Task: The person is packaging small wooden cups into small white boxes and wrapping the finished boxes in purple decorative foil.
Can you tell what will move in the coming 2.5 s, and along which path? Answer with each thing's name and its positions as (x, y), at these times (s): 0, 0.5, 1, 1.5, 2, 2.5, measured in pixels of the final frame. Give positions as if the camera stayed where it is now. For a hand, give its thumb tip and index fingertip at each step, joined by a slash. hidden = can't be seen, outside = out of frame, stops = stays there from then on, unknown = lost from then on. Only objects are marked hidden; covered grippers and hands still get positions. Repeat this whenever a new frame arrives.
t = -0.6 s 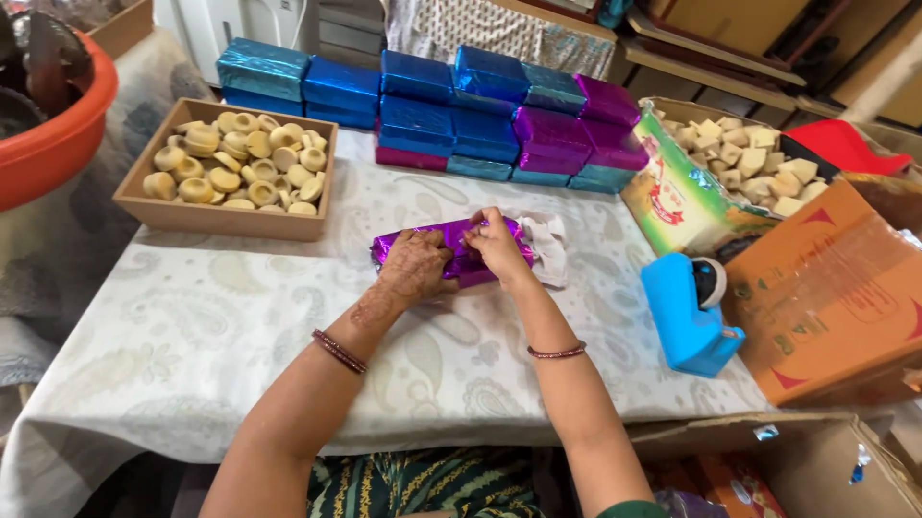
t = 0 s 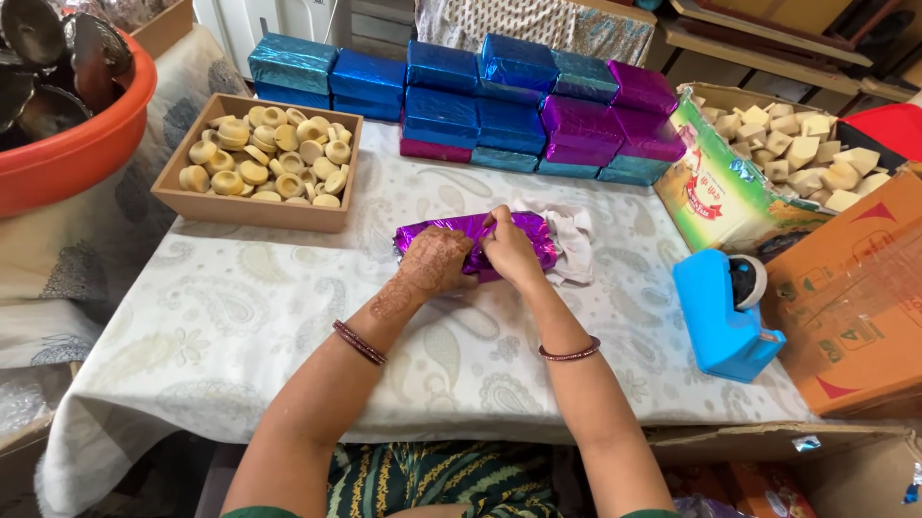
purple foil-wrapped box: (475, 246) (476, 245) (473, 244) (473, 246) (465, 242) (456, 253)
left hand: (471, 282)/(462, 257) (472, 281)/(463, 257) (472, 280)/(464, 256) (474, 280)/(465, 255) (472, 276)/(463, 249) (421, 214)/(412, 201)
right hand: (481, 239)/(489, 225) (488, 244)/(498, 227) (485, 247)/(502, 230) (482, 248)/(512, 230) (518, 257)/(519, 234) (492, 219)/(495, 218)

